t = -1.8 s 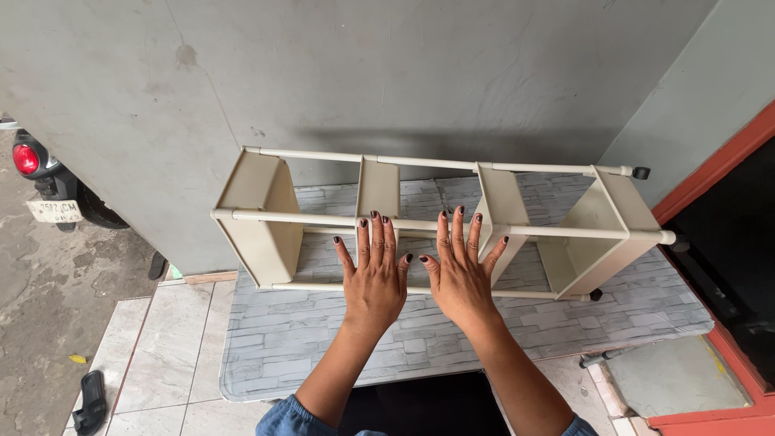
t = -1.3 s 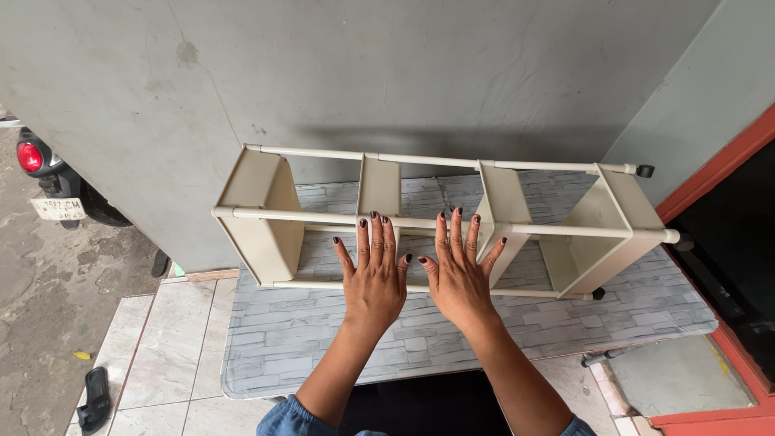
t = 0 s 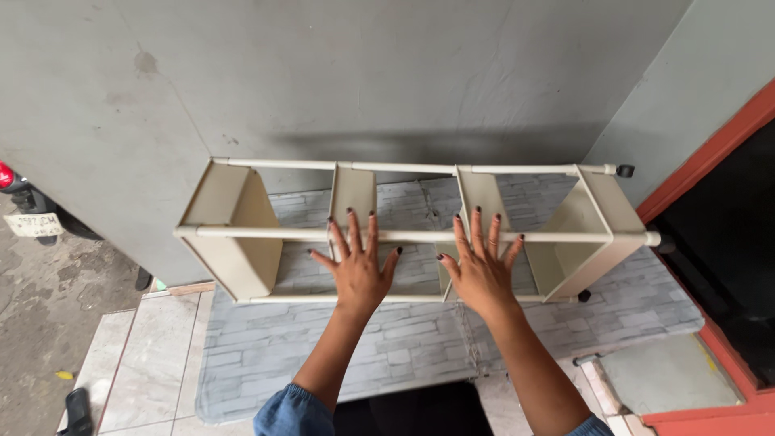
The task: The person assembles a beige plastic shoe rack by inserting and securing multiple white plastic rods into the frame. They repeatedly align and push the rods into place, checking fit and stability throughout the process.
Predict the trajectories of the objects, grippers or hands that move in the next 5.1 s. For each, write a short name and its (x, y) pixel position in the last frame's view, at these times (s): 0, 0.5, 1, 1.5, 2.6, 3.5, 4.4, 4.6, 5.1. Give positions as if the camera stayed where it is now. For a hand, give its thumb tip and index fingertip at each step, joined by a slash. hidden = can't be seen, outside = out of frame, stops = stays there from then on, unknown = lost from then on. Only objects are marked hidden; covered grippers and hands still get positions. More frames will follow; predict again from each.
beige plastic four-tier rack: (409, 234) (409, 234) (415, 249) (407, 227) (404, 274) (343, 265) (315, 338) (312, 372) (303, 327)
black caster wheel with white stem: (619, 171) (619, 171) (610, 199) (607, 164) (672, 302) (594, 264) (548, 379) (544, 375) (526, 341)
left hand: (397, 252)/(371, 214) (392, 267)/(365, 248) (390, 267)/(363, 255) (387, 270)/(359, 256) (369, 239)/(332, 226) (443, 303)/(427, 280) (350, 362)/(342, 335) (367, 369)/(332, 341) (481, 304)/(473, 294)
right hand: (442, 255)/(456, 219) (473, 274)/(486, 219) (486, 287)/(488, 234) (476, 273)/(487, 218) (506, 327)/(509, 307) (564, 332)/(565, 308) outside/(456, 433) (540, 428)/(532, 395) (525, 368)/(532, 354)

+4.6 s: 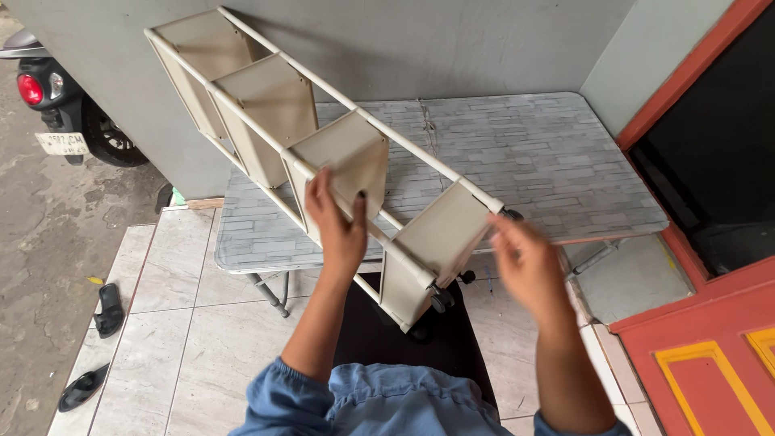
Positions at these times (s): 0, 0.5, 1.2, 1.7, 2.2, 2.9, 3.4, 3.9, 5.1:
black caster wheel with white stem: (505, 213) (500, 215) (497, 223) (494, 213) (491, 211) (488, 208) (494, 216) (489, 206) (479, 201)
left hand: (360, 199)/(331, 171) (459, 170)/(454, 168) (450, 170)/(442, 181) (452, 167)/(444, 177) (451, 171)/(449, 183) (462, 170)/(451, 186) (460, 171)/(451, 183) (456, 172)/(451, 182) (440, 185)/(434, 161)
right hand: (494, 235)/(490, 214) (492, 216)/(500, 211) (492, 219)/(494, 225) (488, 217)/(496, 215) (487, 215)/(489, 210) (484, 211)/(483, 211) (488, 210)/(488, 217) (483, 212)/(498, 214) (476, 199)/(481, 212)

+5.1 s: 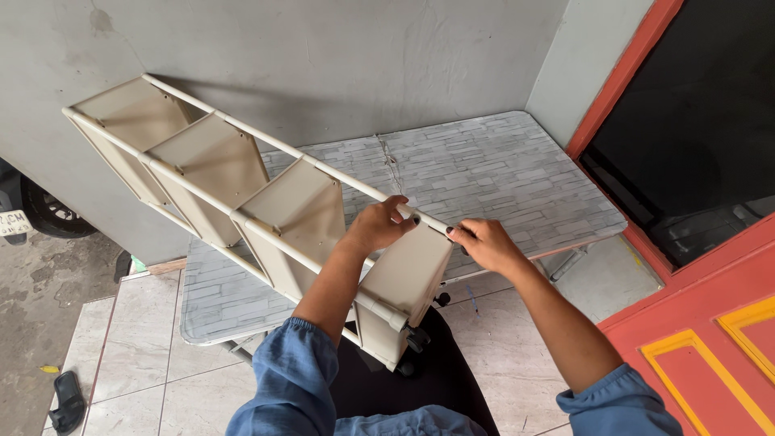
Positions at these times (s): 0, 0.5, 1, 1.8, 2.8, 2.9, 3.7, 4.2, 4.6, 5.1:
right hand: (449, 231)/(456, 242) (451, 239)/(462, 234) (454, 237)/(464, 232) (454, 234)/(461, 237) (454, 235)/(466, 231) (454, 233)/(465, 234) (456, 238)/(464, 233) (457, 235)/(459, 242) (456, 237)/(457, 235) (453, 238)/(456, 227)

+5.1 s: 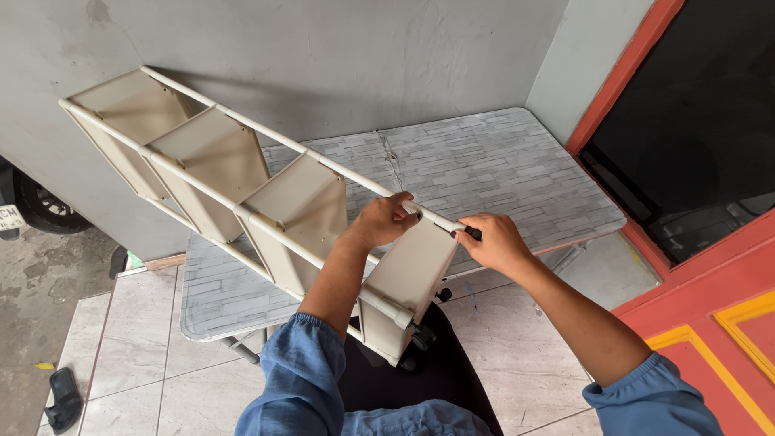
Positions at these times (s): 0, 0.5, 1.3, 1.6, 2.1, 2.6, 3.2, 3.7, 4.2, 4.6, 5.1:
black caster wheel with white stem: (465, 231) (461, 232) (466, 233) (462, 231) (463, 233) (462, 231) (465, 233) (463, 232) (469, 239) (470, 235) (490, 244)
left hand: (414, 219)/(410, 197) (415, 220)/(411, 198) (415, 219)/(408, 197) (415, 219)/(409, 197) (415, 220)/(409, 196) (416, 220)/(410, 198) (416, 220)/(411, 198) (415, 220)/(413, 199) (414, 221)/(413, 200) (414, 220)/(413, 198) (427, 210)/(417, 195)
right hand: (453, 235)/(457, 224) (460, 226)/(465, 249) (458, 235)/(468, 231) (455, 233)/(463, 229) (461, 218)/(461, 229) (454, 236)/(467, 239) (459, 233)/(468, 243) (457, 236)/(468, 237) (460, 224)/(459, 247) (469, 244)/(480, 241) (494, 242)/(485, 243)

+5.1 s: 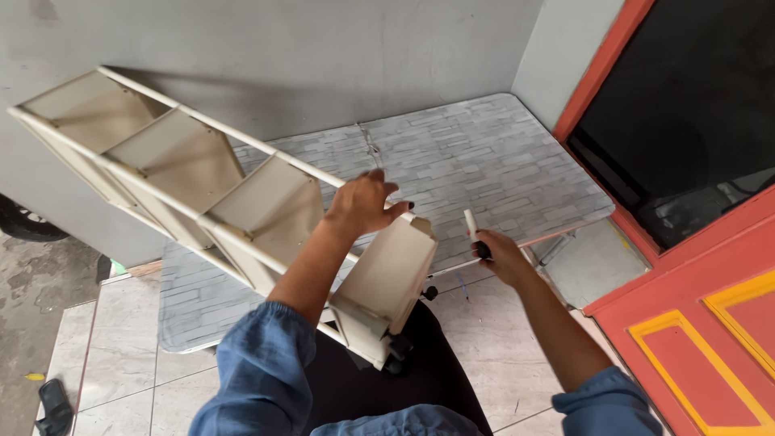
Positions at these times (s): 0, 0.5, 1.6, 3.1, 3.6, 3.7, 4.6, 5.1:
beige plastic four-tier rack: (240, 216) (249, 199) (244, 215) (264, 229) (265, 225) (262, 231) (258, 218) (263, 197)
black caster wheel with white stem: (476, 237) (468, 240) (455, 213) (455, 213) (455, 213) (455, 213) hidden hidden
left hand: (406, 208)/(396, 192) (438, 198)/(426, 191) (427, 177)/(413, 194) (271, 256)/(243, 217) (287, 251)/(284, 227) (306, 278)/(317, 262) (380, 282)/(386, 276) (389, 259)/(374, 241)
right hand: (480, 234)/(472, 236) (467, 233)/(462, 240) (452, 256)/(447, 241) (446, 315)/(462, 276) (456, 303)/(471, 273) (457, 328)/(458, 301) (421, 301)/(426, 284) (437, 258)/(444, 240)

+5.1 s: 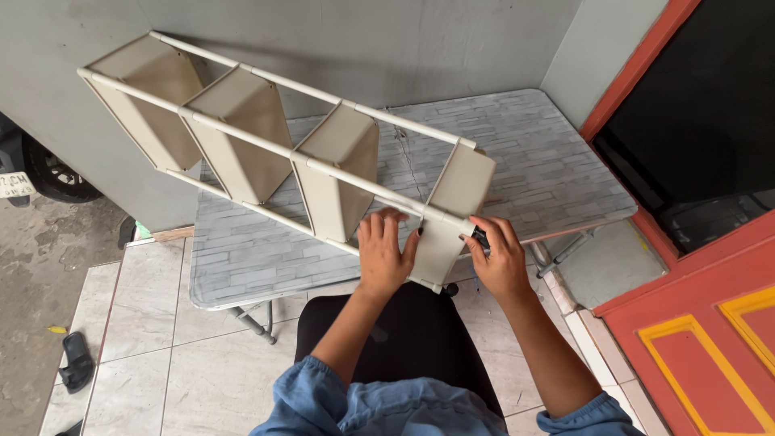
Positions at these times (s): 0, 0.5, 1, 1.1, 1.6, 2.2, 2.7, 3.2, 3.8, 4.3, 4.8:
left hand: (417, 233)/(404, 213) (437, 188)/(415, 202) (441, 183)/(410, 202) (440, 181)/(413, 204) (436, 183)/(425, 200) (438, 183)/(421, 205) (437, 183)/(423, 200) stops

